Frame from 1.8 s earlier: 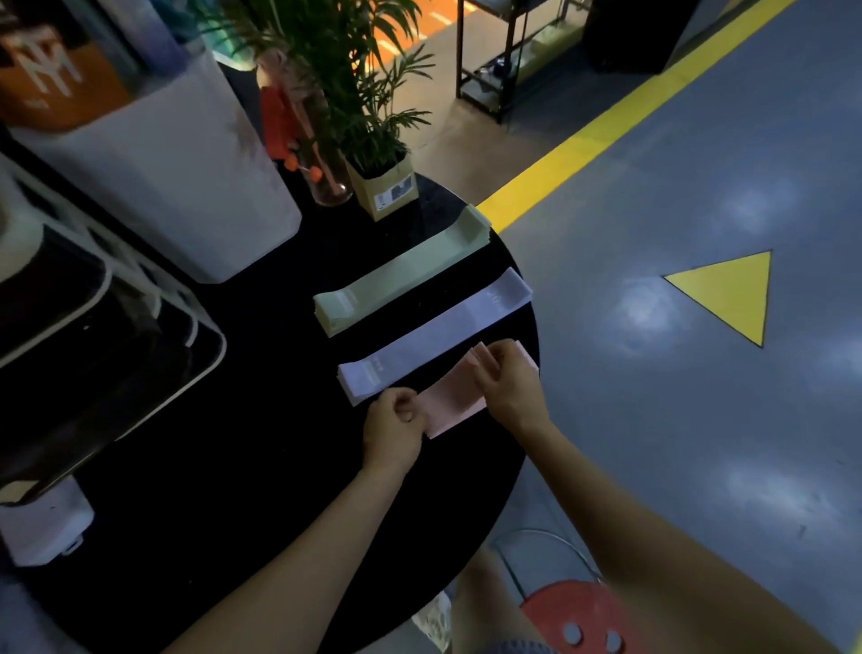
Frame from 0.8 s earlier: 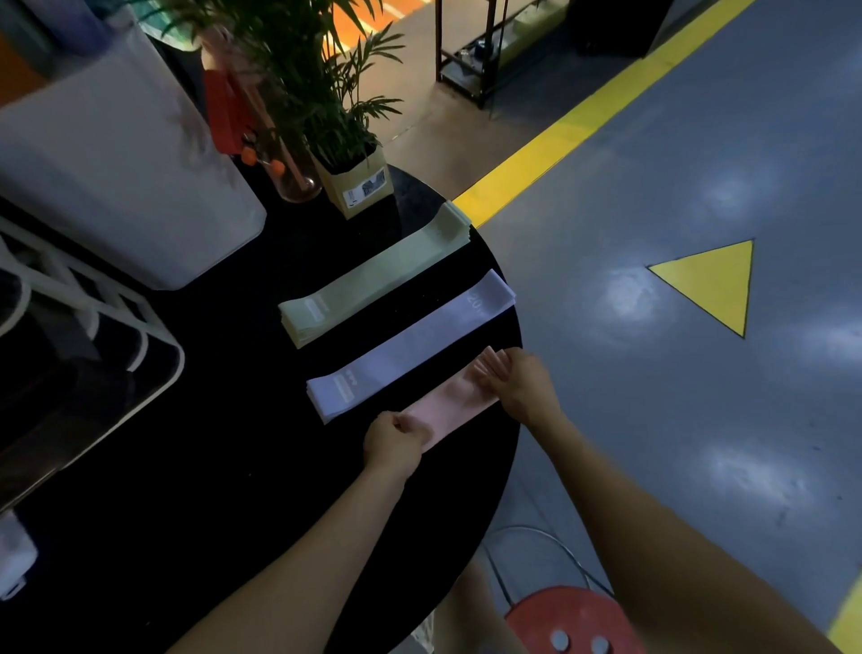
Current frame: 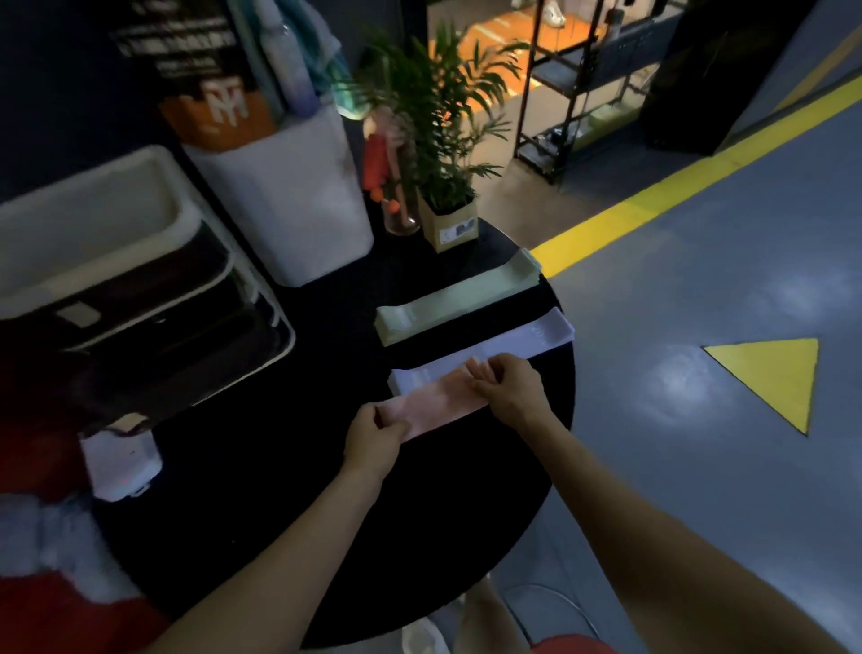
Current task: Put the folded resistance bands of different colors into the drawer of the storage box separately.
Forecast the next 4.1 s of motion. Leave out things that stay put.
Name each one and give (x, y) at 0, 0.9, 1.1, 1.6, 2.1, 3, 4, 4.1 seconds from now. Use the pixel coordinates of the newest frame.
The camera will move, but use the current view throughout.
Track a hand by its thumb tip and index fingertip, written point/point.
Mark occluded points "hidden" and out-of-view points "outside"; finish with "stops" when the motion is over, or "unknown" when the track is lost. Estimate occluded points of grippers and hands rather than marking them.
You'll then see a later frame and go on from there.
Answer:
pink resistance bands: (434, 403) (162, 343) (161, 350) (169, 360) (171, 357) (165, 324) hidden hidden
dark translucent drawer: (168, 371) (168, 371) (168, 371) (168, 371) (189, 366) (178, 331) (174, 325) (174, 325)
left hand: (402, 421)/(396, 411) (106, 368)/(86, 353) (107, 372)/(97, 359) (163, 378)/(159, 359) (170, 386)/(194, 370) (116, 367)/(64, 355) (141, 376)/(96, 374) (148, 375)/(109, 370)
right hand: (469, 378)/(481, 379) (198, 314)/(220, 310) (194, 316)/(220, 324) (192, 313)/(222, 327) (240, 349)/(240, 315) (229, 305)/(231, 262) (246, 330)/(252, 307) (244, 331)/(245, 302)

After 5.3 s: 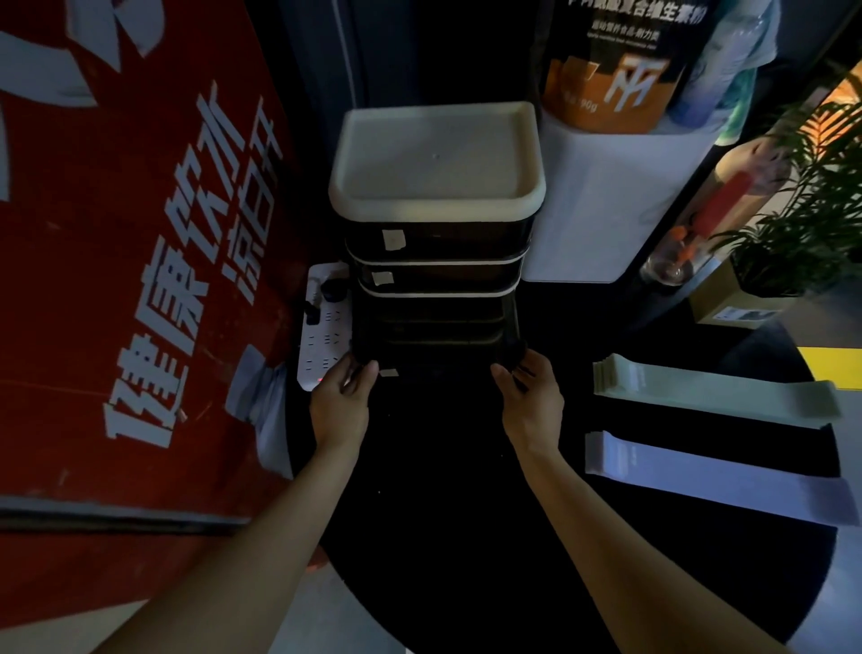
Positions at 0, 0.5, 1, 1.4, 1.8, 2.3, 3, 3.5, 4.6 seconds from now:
purple resistance bands: (718, 479) (718, 479) (718, 479) (729, 477) (732, 476) (687, 466) (690, 464) (693, 468) (648, 450)
left hand: (374, 361)/(378, 359) (412, 402)/(396, 395) (568, 450)/(546, 440) (605, 456)/(598, 456) (602, 451)/(599, 451) (585, 429)/(569, 424) (644, 455)/(607, 433) (656, 465)/(620, 454) (603, 454)/(574, 420)
right hand: (499, 364)/(513, 348) (538, 392)/(554, 377) (665, 464)/(672, 452) (669, 477)/(674, 472) (672, 473)/(675, 461) (609, 429)/(599, 423) (731, 474)/(745, 465) (723, 480)/(740, 491) (682, 469)/(688, 462)

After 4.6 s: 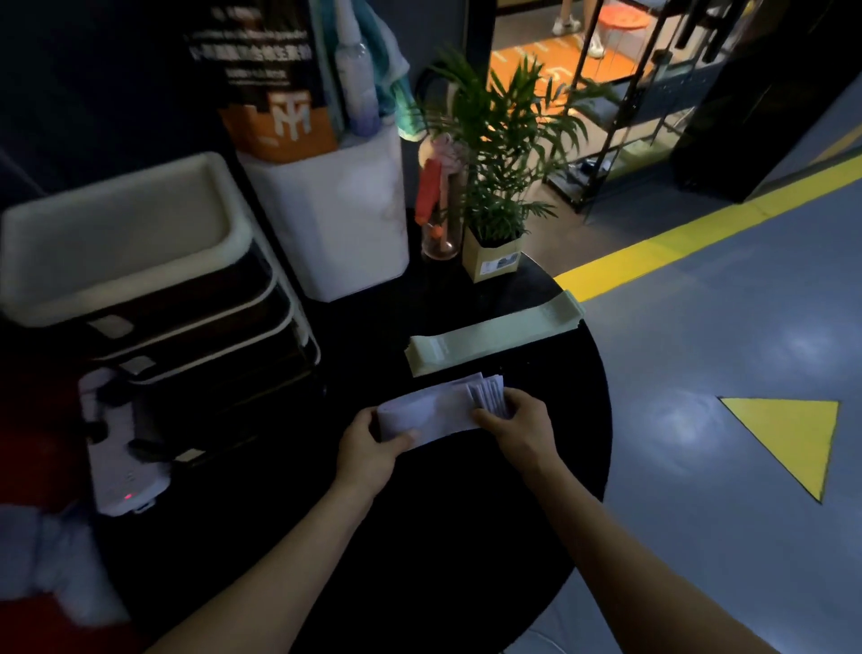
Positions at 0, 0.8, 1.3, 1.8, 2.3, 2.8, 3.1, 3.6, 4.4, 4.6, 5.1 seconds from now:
purple resistance bands: (439, 410) (210, 392) (220, 396) (223, 397) (222, 393) (215, 372) (224, 364) hidden hidden hidden hidden
dark translucent drawer: (226, 415) (226, 415) (226, 415) (226, 415) (230, 401) (224, 383) (230, 373) (227, 375) (231, 366) stops
dark translucent drawer: hidden hidden hidden hidden hidden hidden hidden (240, 387) (240, 387) (244, 386) (242, 409)
left hand: (413, 430)/(389, 411) (191, 411)/(163, 402) (199, 413)/(184, 393) (241, 428)/(245, 379) (229, 446)/(262, 426) (202, 404)/(235, 366) (195, 403)/(208, 378) (161, 394)/(118, 366) (186, 403)/(148, 388) (202, 402)/(167, 388) (181, 442)/(168, 439)
right hand: (474, 411)/(480, 402) (251, 379)/(276, 382) (242, 383)/(281, 378) (280, 390)/(285, 366) (301, 394)/(308, 353) (292, 372)/(302, 340) (288, 362)/(297, 334) (279, 351)/(285, 308) (291, 358)/(305, 330) (284, 375)/(297, 338) (302, 383)/(317, 373)

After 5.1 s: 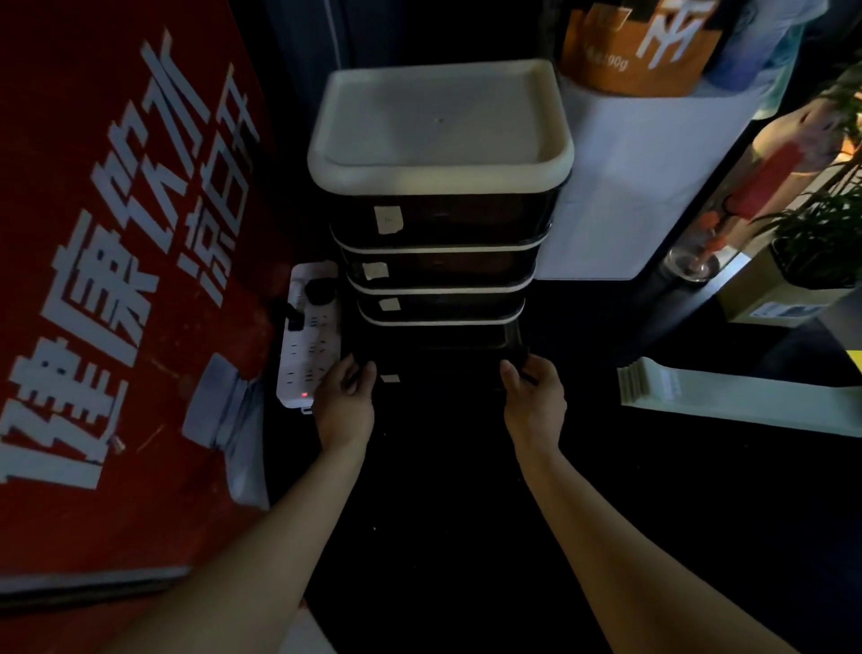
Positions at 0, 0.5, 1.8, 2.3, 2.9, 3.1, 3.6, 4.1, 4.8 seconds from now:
green resistance bands: (752, 399) (752, 399) (744, 400) (745, 400) (679, 404) (679, 396) (685, 397) (684, 411) (680, 415)
left hand: (369, 365)/(355, 356) (368, 402)/(354, 380) (656, 378)/(625, 392) (658, 386)/(656, 387) (600, 381)/(589, 380) (623, 357)/(627, 371) (671, 392)/(652, 391) (683, 411)/(643, 406) (694, 417)/(651, 411)
right hand: (510, 358)/(522, 353) (518, 392)/(527, 382) (736, 404)/(735, 389) (737, 406)/(733, 389) (612, 412)/(610, 384) (605, 403)/(626, 382) (757, 373)/(771, 371) (764, 402)/(794, 391) (746, 415)/(758, 420)

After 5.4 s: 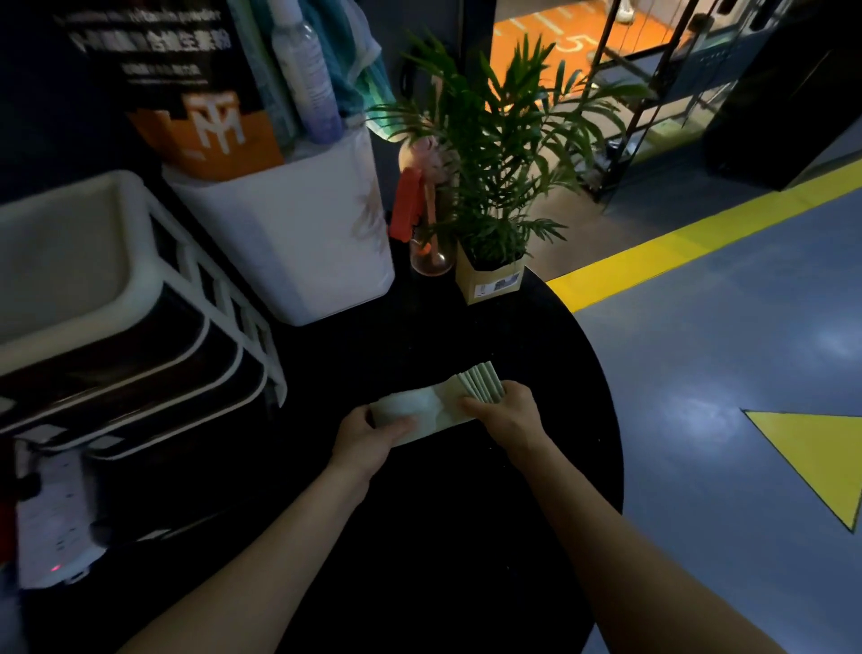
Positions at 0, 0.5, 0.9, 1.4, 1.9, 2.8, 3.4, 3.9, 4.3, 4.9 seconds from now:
green resistance bands: (435, 405) (260, 437) (193, 459) (199, 462) (185, 468) (194, 460) (200, 444) (196, 440) (197, 435) (198, 428)
dark translucent drawer: (191, 488) (191, 488) (191, 488) (191, 488) (191, 488) (194, 474) (199, 462) (195, 456) (196, 451) (198, 445)
left hand: (417, 417)/(403, 407) (229, 456)/(223, 442) (165, 480)/(154, 455) (168, 473)/(143, 445) (197, 507)/(196, 460) (161, 506)/(187, 452) (154, 472)/(176, 432) (142, 472)/(156, 421) unknown
right hand: (459, 400)/(476, 396) (278, 430)/(306, 420) (204, 452)/(244, 437) (211, 458)/(254, 440) (215, 465)/(243, 428) (255, 467)/(220, 434) (252, 444)/(222, 418) (245, 442)/(224, 416) unknown

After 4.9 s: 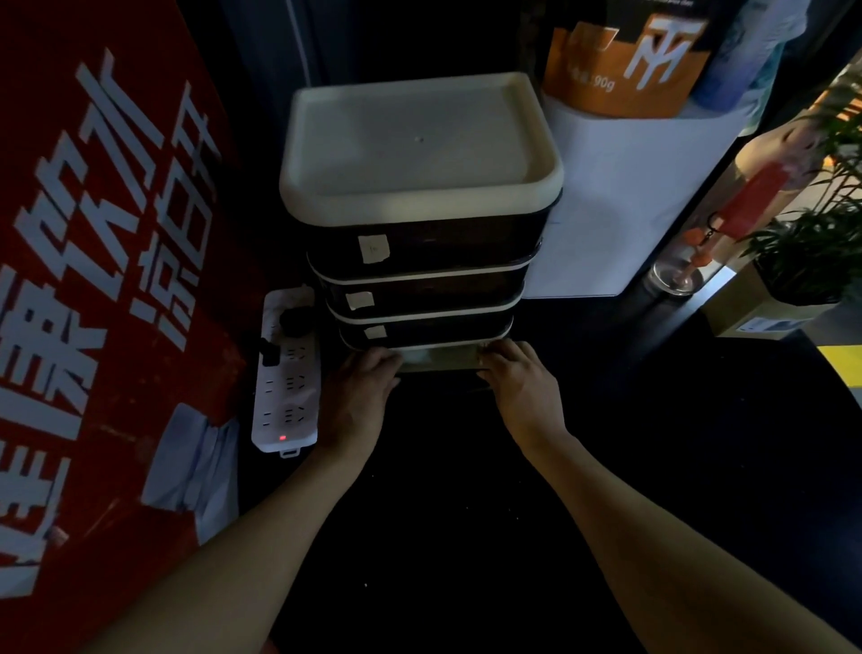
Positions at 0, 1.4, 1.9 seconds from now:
left hand: (390, 377)/(399, 355) (386, 361)/(342, 322) (381, 352)/(339, 325)
right hand: (480, 376)/(480, 362) (477, 356)/(504, 308) (477, 338)/(502, 317)

